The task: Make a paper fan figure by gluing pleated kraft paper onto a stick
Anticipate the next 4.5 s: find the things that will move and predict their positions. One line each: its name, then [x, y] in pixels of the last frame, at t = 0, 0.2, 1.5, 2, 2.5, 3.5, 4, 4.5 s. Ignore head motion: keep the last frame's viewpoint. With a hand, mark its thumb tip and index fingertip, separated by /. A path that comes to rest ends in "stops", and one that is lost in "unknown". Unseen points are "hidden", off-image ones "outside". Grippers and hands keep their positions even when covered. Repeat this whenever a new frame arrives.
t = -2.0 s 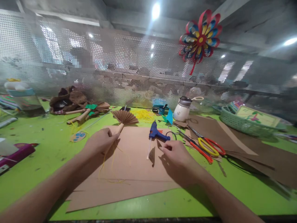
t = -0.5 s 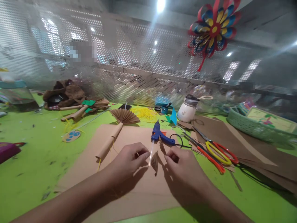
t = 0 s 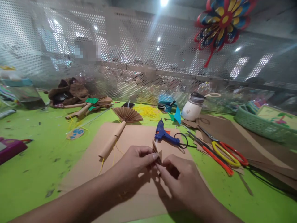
small pleated kraft paper piece: [155, 151] [154, 149] [148, 143] [151, 148] [151, 148] [154, 156] [145, 148] [144, 154]
left hand: [162, 156]/[160, 165] [161, 156]/[159, 166] [153, 151]/[149, 154] [157, 157]/[154, 160] [159, 159]/[158, 163] [159, 164]/[155, 160] [146, 152]/[148, 146] [119, 131]/[110, 138]
right hand: [159, 167]/[162, 175] [158, 167]/[162, 178] [172, 167]/[173, 175] [164, 168]/[169, 171] [163, 168]/[164, 171] [176, 159]/[177, 165] [173, 146]/[173, 153] [170, 140]/[166, 138]

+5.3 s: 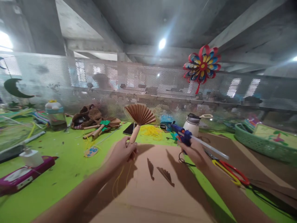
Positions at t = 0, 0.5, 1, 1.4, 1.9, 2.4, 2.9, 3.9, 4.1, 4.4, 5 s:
large pleated kraft paper fan on a stick: [137, 129] [146, 131] [149, 139] [151, 142] stops
blue hot glue gun: [183, 134] [185, 147] [173, 154] [172, 156] [171, 157] [172, 155] stops
left hand: [139, 143]/[136, 144] [145, 141]/[144, 152] [149, 152]/[149, 155] [151, 155]/[152, 159] [152, 157]/[151, 159] [154, 156]/[152, 161] [154, 158]/[152, 164] [152, 159]/[151, 164] stops
right hand: [177, 141]/[176, 140] [180, 154]/[175, 151] [172, 162]/[167, 166] [170, 164]/[166, 169] [169, 166]/[164, 163] [169, 163]/[169, 173] [169, 162]/[168, 172] [169, 161]/[171, 174] [169, 162]/[169, 172] [168, 163]/[169, 175] [168, 163]/[167, 173]

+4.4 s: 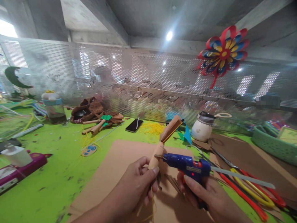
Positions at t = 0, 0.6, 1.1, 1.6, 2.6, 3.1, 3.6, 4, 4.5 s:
right hand: [184, 175]/[184, 190] [183, 176]/[180, 186] [184, 175]/[178, 186] [185, 179]/[179, 189] [182, 178]/[178, 189] [183, 179]/[177, 188] [183, 178]/[177, 187] [187, 175]/[179, 183] [188, 173]/[180, 181]

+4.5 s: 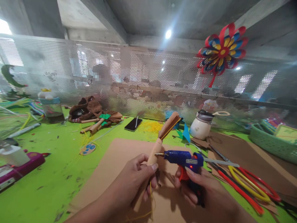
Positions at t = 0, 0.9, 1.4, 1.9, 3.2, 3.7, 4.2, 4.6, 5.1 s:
large pleated kraft paper fan on a stick: [158, 144] [157, 143] [149, 140] [150, 141] [150, 140] [147, 137] [149, 139] [148, 139] [149, 141]
blue hot glue gun: [187, 161] [191, 159] [191, 153] [179, 150] [178, 154] stops
small pleated kraft paper piece: [158, 175] [158, 175] [158, 175] [158, 175] [158, 175] [158, 175] [158, 175] [158, 175] [161, 162]
left hand: [160, 164]/[158, 168] [158, 163]/[155, 167] [153, 157]/[149, 162] [154, 160]/[151, 162] [149, 154]/[153, 155] [145, 151]/[150, 155] [147, 153]/[152, 156] [146, 152]/[151, 156] [149, 154]/[152, 158]
right hand: [186, 170]/[178, 178] [189, 167]/[184, 178] [185, 155]/[184, 153] [185, 156]/[179, 149] [179, 172]/[181, 180] [156, 173]/[162, 178] [174, 166]/[180, 175] [164, 183]/[168, 191] [164, 171]/[165, 178]

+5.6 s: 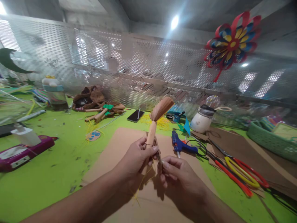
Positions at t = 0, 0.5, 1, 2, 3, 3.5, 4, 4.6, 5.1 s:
large pleated kraft paper fan on a stick: [153, 128] [165, 137] [166, 138] [168, 143] [171, 146] stops
small pleated kraft paper piece: [158, 152] [167, 157] [166, 157] [183, 148] stops
left hand: [161, 148]/[155, 146] [171, 166]/[165, 155] [172, 165]/[166, 157] [165, 151]/[165, 160] [171, 157]/[168, 164] [169, 154]/[166, 165] [169, 154]/[167, 163] [170, 155]/[169, 167] [169, 155]/[168, 167]
right hand: [163, 162]/[161, 170] [167, 153]/[167, 160] [166, 156]/[168, 162] [191, 146]/[187, 140] [190, 150]/[185, 143] [187, 150]/[183, 142] [173, 153]/[172, 154] [175, 154]/[173, 159] [174, 154]/[171, 157]

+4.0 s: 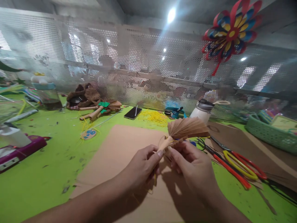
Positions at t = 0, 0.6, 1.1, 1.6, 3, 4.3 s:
small pleated kraft paper piece: [176, 143] [177, 144] [177, 144] [176, 144] [174, 144] [160, 132]
left hand: [166, 151]/[164, 159] [167, 152]/[166, 163] [166, 152]/[165, 163] [165, 152]/[164, 164] [166, 150]/[166, 165] [156, 153]/[167, 162]

